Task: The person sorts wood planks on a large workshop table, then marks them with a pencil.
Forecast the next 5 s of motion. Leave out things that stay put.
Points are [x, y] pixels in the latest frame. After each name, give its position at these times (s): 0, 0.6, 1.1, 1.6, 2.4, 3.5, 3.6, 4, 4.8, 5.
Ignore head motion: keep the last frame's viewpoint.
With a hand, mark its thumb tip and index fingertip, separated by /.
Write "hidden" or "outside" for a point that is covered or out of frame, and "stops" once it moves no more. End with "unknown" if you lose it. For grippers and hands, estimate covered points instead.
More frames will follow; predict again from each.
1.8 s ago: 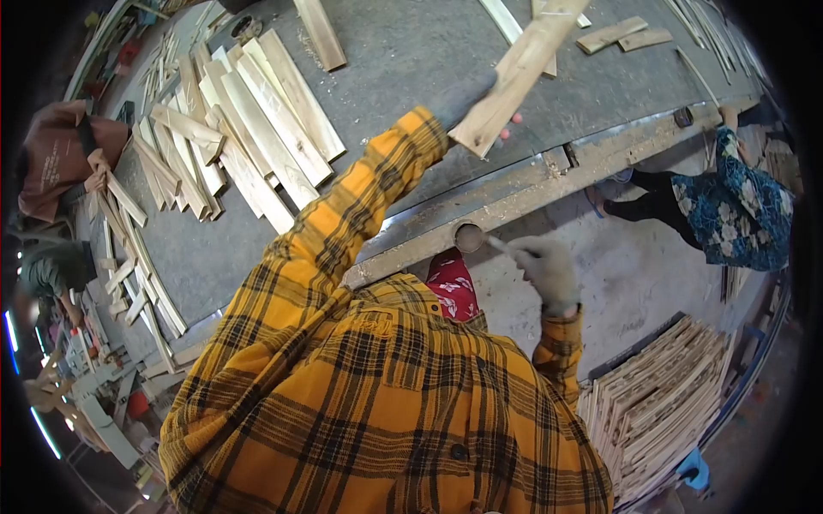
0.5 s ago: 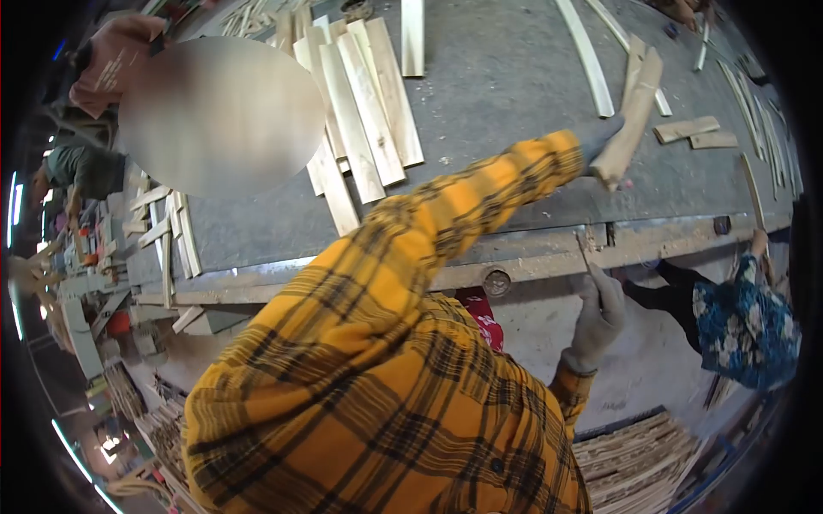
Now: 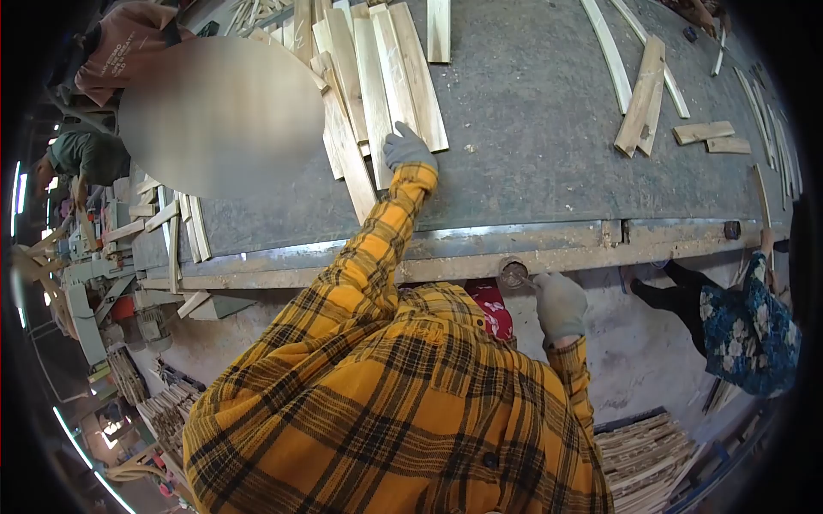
narrow putty knife: [527, 279] [518, 290] [505, 278] [499, 229] [495, 239] [536, 234] [568, 247] [553, 229] [592, 237] [554, 183]
pale plank with small knot: [392, 75] [405, 103] [505, 159] [534, 164] [525, 171] [542, 152] [609, 121] [666, 115] stops
pale wood plank: [373, 96] [373, 96] [373, 96] [373, 96] [373, 96] [373, 96] [373, 96] [397, 81] [625, 75] [641, 56]
left hand: [428, 153]/[393, 126] [404, 198]/[392, 173] [453, 255]/[450, 219] [465, 265]/[461, 222] [458, 273]/[456, 229] [487, 188]/[495, 193] [567, 126]/[577, 152] [433, 169]/[400, 131] [601, 111]/[595, 104] [489, 124]/[478, 102]
right hand: [541, 285]/[539, 286] [521, 295]/[523, 295] [516, 299]/[513, 290] [518, 269]/[517, 248] [508, 274]/[510, 253] [536, 263]/[541, 246] [565, 273]/[572, 257] [554, 260]/[558, 243] [587, 267]/[591, 252] [557, 207]/[555, 195]

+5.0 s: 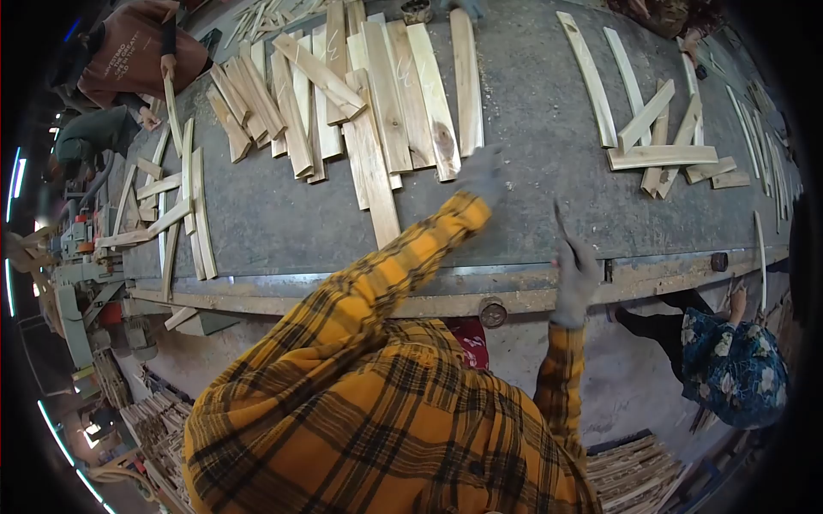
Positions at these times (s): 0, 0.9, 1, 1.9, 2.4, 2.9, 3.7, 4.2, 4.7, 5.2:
narrow putty knife: [562, 225] [485, 293] [498, 331] [463, 327] [444, 314] [435, 313] [425, 296] [390, 260] [398, 270] [417, 264]
plank with large dark knot: [433, 103] [425, 201] [437, 224] [468, 254] [462, 262] [461, 263] [435, 229] [431, 232] [435, 233] [444, 235]
left hand: [506, 167]/[497, 146] [409, 274]/[419, 246] [396, 292]/[410, 265] [395, 250]/[428, 280] [389, 253]/[428, 288] [386, 254]/[425, 295] [365, 279]/[359, 219] [364, 280]/[353, 218] [366, 279]/[358, 220] [371, 282]/[368, 224]
right hand: [563, 246]/[562, 236] [498, 314]/[498, 304] [509, 342]/[509, 334] [476, 352]/[480, 340] [469, 348]/[465, 329] [451, 346]/[451, 333] [435, 323]/[437, 311] [408, 296]/[404, 279] [422, 314]/[418, 292] [432, 299]/[432, 279]

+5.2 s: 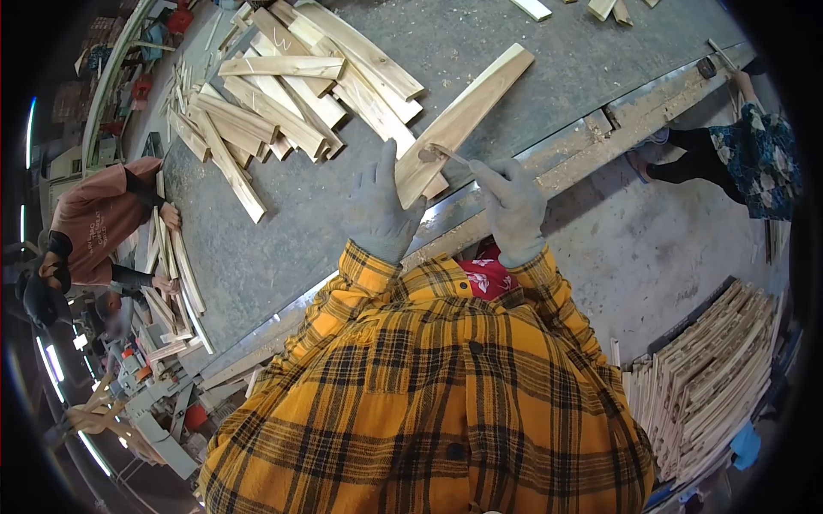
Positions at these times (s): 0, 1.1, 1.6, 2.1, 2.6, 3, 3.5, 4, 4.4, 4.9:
narrow putty knife: [454, 157] [446, 169] [443, 155] [487, 195] [518, 227] [505, 206] [478, 169] [466, 172] [461, 170] [455, 176]
plank with large dark knot: [463, 122] [467, 120] [468, 119] [470, 124] [479, 139] [491, 135] [493, 129] [486, 126] stops
left hand: [421, 199]/[390, 139] [422, 202]/[392, 139] [422, 201]/[396, 139] [432, 199]/[398, 147] [421, 208]/[404, 152] [431, 211]/[404, 149] [433, 206]/[403, 141] stops
right hand: [486, 184]/[475, 162] [483, 201]/[466, 175] [481, 186]/[466, 163] [525, 212]/[518, 197] [532, 230]/[531, 225] [512, 219]/[505, 202] [511, 204]/[504, 181] [492, 211]/[488, 189] [490, 210]/[482, 186] [491, 215]/[480, 191]

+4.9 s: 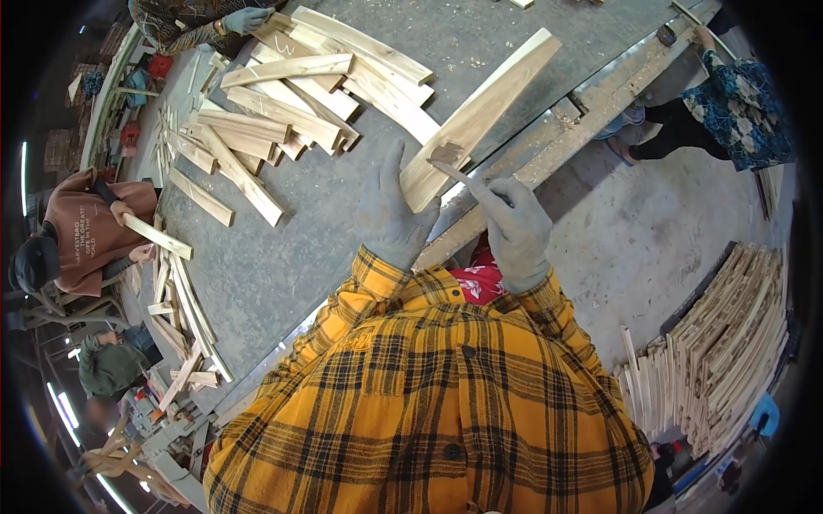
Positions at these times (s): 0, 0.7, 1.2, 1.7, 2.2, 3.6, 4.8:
narrow putty knife: [451, 172] [464, 160] [475, 171] [493, 188] [477, 231] [473, 155] [475, 150]
plank with large dark knot: [478, 116] [474, 118] [478, 99] outside outside hidden hidden
long chalk-marked plank: [390, 99] [390, 99] [390, 99] [390, 99] [383, 150] [399, 197] [404, 192]
left hand: [431, 202]/[395, 143] [432, 202]/[395, 141] [437, 185]/[396, 129] [458, 44]/[405, 26] [367, 233]/[341, 194] [350, 273]/[333, 224] [354, 270]/[336, 217]
right hand: [489, 207]/[476, 184] [499, 193]/[488, 170] [508, 205]/[502, 186] [526, 203]/[516, 193] [500, 231]/[499, 231] [489, 169]/[487, 159] [487, 168]/[482, 156]

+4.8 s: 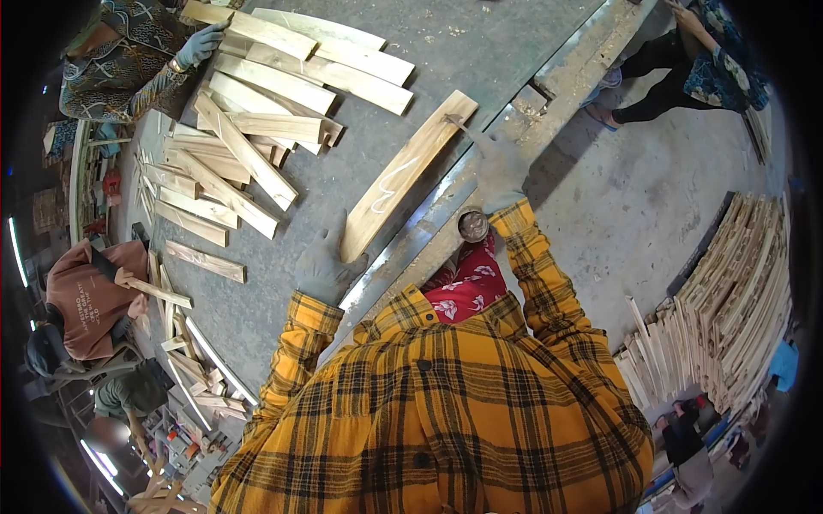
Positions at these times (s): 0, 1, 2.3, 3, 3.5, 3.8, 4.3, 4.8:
narrow putty knife: [465, 130] [469, 119] [448, 148] [427, 68] [414, 27] [397, 43] [402, 66] outside
long chalk-marked plank: [405, 173] [408, 170] [391, 209] [413, 133] outside stops
light wood plank: [350, 80] [350, 80] [350, 80] [350, 80] [350, 80] [298, 32] [322, 63] outside
tan chalk-marked plank: hidden hidden hidden hidden [192, 58] [192, 58] [192, 58] [248, 56]
left hand: [364, 259]/[340, 209] [365, 257]/[341, 208] [336, 288]/[360, 269] [378, 239]/[371, 204] [414, 97]/[399, 83] [374, 103]/[359, 96] [391, 103]/[388, 97] [343, 92]/[314, 83]
right hand: [479, 145]/[473, 135] [485, 139]/[480, 126] [472, 173]/[467, 157] [509, 113]/[506, 96] [408, 52]/[422, 45] [396, 70]/[401, 61] [382, 94]/[386, 76] outside

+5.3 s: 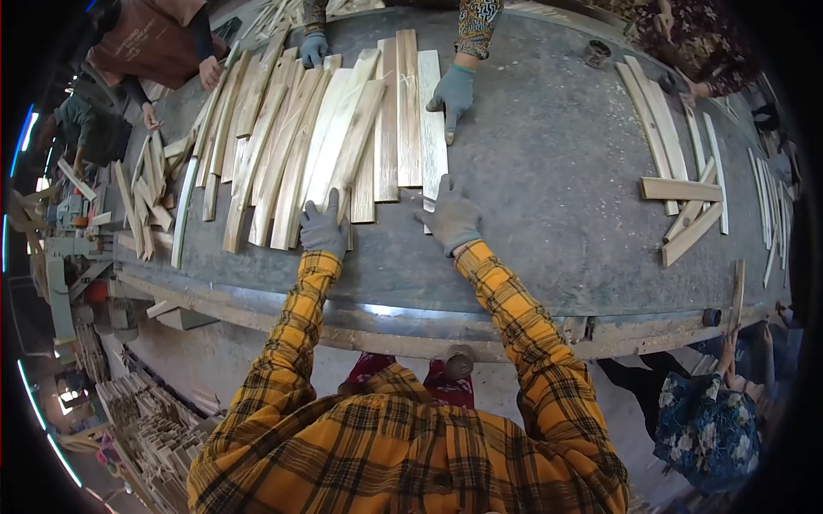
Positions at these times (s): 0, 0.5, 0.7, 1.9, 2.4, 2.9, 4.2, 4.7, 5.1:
narrow putty knife: [612, 203] [529, 220] [482, 230] [457, 219] [455, 213] stops
tan chalk-marked plank: [354, 144] [305, 185] stops
long whitish plank: [433, 135] [343, 181] [387, 194] [600, 217] stops
long pale-edged plank: [408, 109] [408, 109] [377, 124] [388, 249] [371, 268] [366, 265] [364, 262] stops
left hand: [344, 221]/[332, 190] [345, 209]/[326, 187] [399, 184]/[378, 168] [305, 317]/[323, 298] [281, 331]/[302, 325] [276, 324]/[296, 315] [271, 320]/[293, 312] [270, 318]/[287, 313] [269, 314]/[286, 313]
right hand: [420, 212]/[450, 180] [416, 228]/[410, 220] [451, 253]/[444, 242] [457, 244]/[456, 232] [459, 225]/[457, 210] [471, 237]/[463, 220] [457, 234]/[450, 211] [465, 226]/[463, 214] [464, 231]/[455, 211]

